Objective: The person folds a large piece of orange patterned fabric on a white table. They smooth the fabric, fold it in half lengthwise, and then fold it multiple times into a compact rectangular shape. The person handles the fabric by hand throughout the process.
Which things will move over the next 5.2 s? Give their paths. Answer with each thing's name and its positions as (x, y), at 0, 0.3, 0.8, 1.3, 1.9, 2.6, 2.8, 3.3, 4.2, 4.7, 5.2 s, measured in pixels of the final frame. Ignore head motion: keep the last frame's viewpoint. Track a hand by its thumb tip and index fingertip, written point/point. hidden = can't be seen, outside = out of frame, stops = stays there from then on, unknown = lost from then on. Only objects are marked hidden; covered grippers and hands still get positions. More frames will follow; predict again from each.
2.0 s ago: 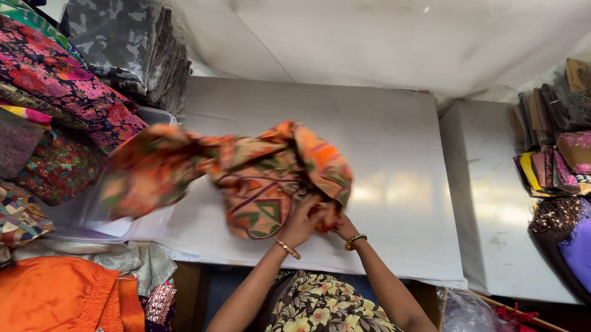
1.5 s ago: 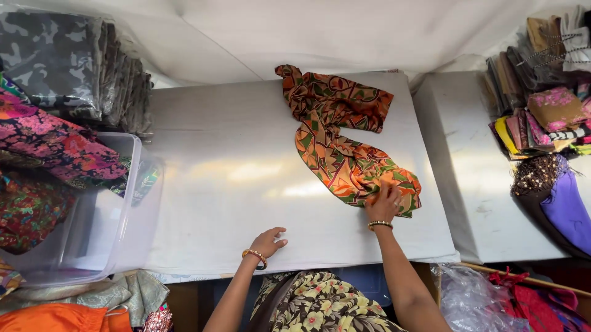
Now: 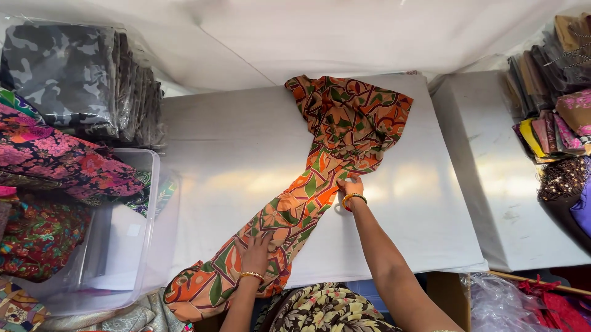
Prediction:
orange patterned fabric: (309, 189) (313, 192) (297, 206) (261, 214) (282, 168) (287, 183) (296, 220) (291, 221) (299, 148) (316, 204) (325, 210)
left hand: (275, 261)/(272, 231) (255, 271)/(263, 268) (263, 262)/(258, 245) (217, 212)/(216, 216) (88, 131)/(93, 118) (181, 219)/(181, 219) (188, 264)/(185, 264) (196, 260)/(187, 265) (133, 191)/(124, 186) (179, 268)/(174, 272) (181, 294)/(178, 295)
right hand: (338, 179)/(349, 173) (337, 189)/(350, 189) (317, 172)/(321, 171) (291, 267)/(280, 244) (424, 121)/(417, 115) (429, 228)/(431, 221) (426, 247)/(423, 239) (391, 204)/(387, 197) (473, 111)/(472, 101) (463, 232)/(463, 223) (481, 250)/(477, 239)

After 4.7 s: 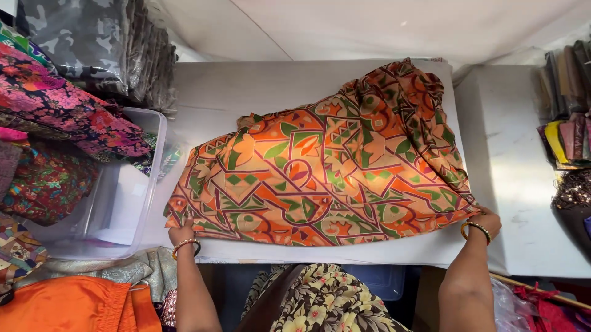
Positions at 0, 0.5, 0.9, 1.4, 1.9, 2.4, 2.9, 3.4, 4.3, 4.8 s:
orange patterned fabric: (328, 171) (336, 177) (345, 154) (354, 121) (351, 144) (355, 142) (324, 54) (330, 121) (339, 160) (346, 158)
left hand: (192, 215)/(188, 219) (193, 240)/(190, 240) (186, 204)/(178, 198) (201, 169)/(190, 171) (223, 186)/(222, 189) (225, 163)/(221, 161) outside (193, 135)/(183, 130) (216, 205)/(193, 200) (212, 212)/(211, 207)
right hand: (477, 214)/(479, 206) (494, 234)/(491, 223) (500, 190)/(500, 185) (473, 153)/(497, 149) (446, 168)/(452, 171) (468, 157)/(467, 158) (551, 41)/(549, 38) (479, 158)/(490, 156) (446, 189)/(474, 183) (366, 199)/(356, 182)

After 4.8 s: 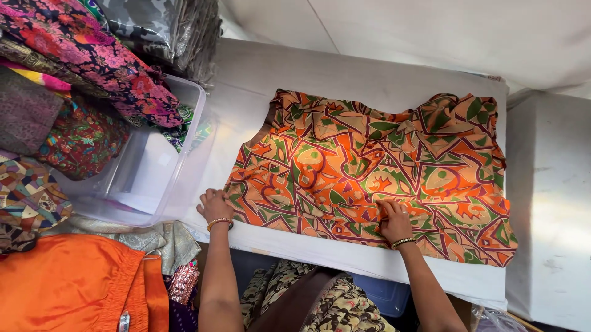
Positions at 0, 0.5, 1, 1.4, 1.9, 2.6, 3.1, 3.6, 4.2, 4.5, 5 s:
orange patterned fabric: (374, 175) (367, 175) (385, 175) (394, 174) (436, 174) (460, 198) (358, 115) (348, 121) (334, 132) (342, 139) (341, 155)
left hand: (227, 204)/(227, 199) (256, 206)/(259, 199) (317, 230)/(316, 197) (300, 195)/(314, 184) (334, 181)/(331, 151) (384, 258)/(390, 256) (270, 186)/(271, 183) (263, 178)/(269, 166) (159, 167)/(149, 154) (152, 174)/(144, 162) (178, 167)/(180, 157)
right hand: (386, 220)/(379, 201) (372, 220)/(369, 202) (324, 223)/(323, 216) (420, 218)/(422, 209) (570, 256)/(588, 256) (588, 157)/outside (313, 181)/(304, 159) (352, 163)/(329, 159) (527, 166)/(534, 165) (527, 201)/(554, 189) (432, 228)/(436, 223)

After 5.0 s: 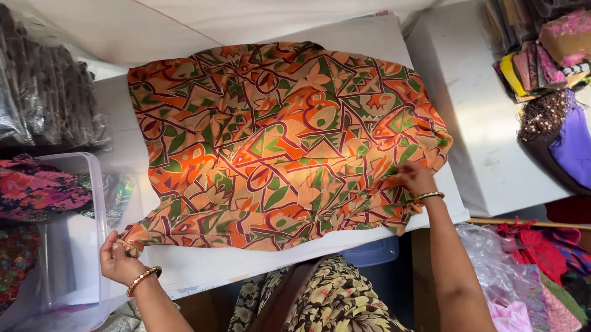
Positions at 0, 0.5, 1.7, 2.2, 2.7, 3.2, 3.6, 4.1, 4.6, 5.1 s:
orange patterned fabric: (282, 148) (281, 151) (280, 146) (290, 142) (285, 142) (293, 143) (288, 131) (286, 102) (285, 111) (285, 127)
left hand: (117, 244)/(112, 233) (119, 244)/(112, 232) (213, 229)/(215, 214) (217, 222)/(212, 210) (203, 241)/(190, 217) (159, 252)/(162, 247) (157, 198)/(161, 194) (166, 162)/(134, 147) (160, 176)/(160, 183) (153, 216)/(138, 212)
right hand: (397, 174)/(399, 168) (381, 229)/(377, 190) (375, 206)/(372, 190) (381, 207)/(381, 195) (387, 203)/(387, 190) (429, 198)/(432, 187) (430, 155)/(423, 148) (408, 111)/(422, 94) (410, 131)/(413, 129) (452, 148)/(455, 136)

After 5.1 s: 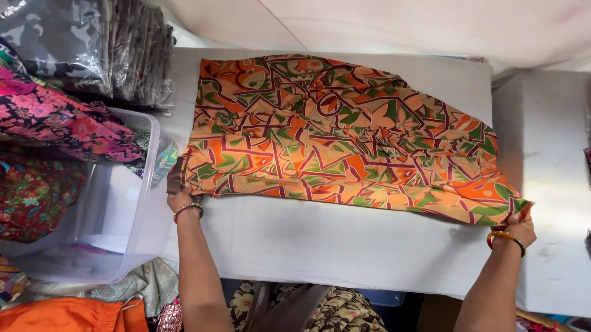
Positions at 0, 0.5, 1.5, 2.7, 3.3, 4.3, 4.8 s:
orange patterned fabric: (337, 138) (333, 165) (326, 170) (332, 170) (341, 167) (331, 150) (333, 152)
left hand: (190, 183)/(178, 175) (180, 225)/(166, 222) (313, 228)/(318, 214) (238, 178)/(241, 174) (210, 192)/(203, 176) (187, 204)/(176, 197) (181, 222)/(180, 225)
right hand: (513, 216)/(521, 204) (490, 236)/(493, 232) (365, 213)/(366, 205) (431, 199)/(435, 195) (443, 202)/(450, 189) (472, 211)/(488, 202) (468, 226)/(504, 238)

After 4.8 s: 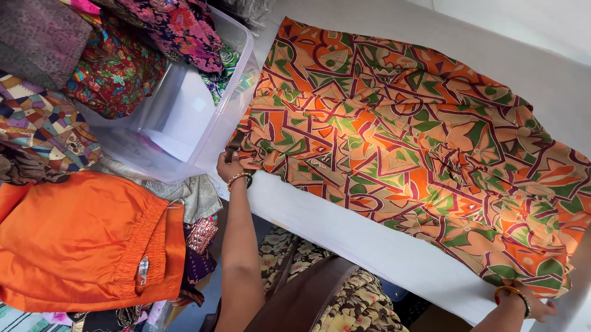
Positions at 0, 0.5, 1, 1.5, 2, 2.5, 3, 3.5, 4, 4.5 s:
orange patterned fabric: (406, 143) (413, 147) (418, 152) (399, 155) (403, 151) (405, 147) (403, 154) (396, 148) (409, 157) (408, 159)
left hand: (236, 151)/(234, 154) (266, 138)/(252, 125) (267, 132)/(263, 129) (258, 131)/(253, 114) (244, 135)/(251, 117) (247, 136)/(249, 117) (237, 152)/(245, 134) (244, 157)/(246, 139) (321, 188)/(328, 171) (275, 162)/(265, 143)
right hand: (513, 274)/(549, 302) (560, 285)/outside (533, 248)/(554, 242) (529, 262)/(543, 245) (528, 249)/(536, 240) (540, 264)/(544, 264) (524, 291)/(536, 297) (520, 283)/(531, 287) (433, 241)/(450, 225) (472, 237)/(496, 229)

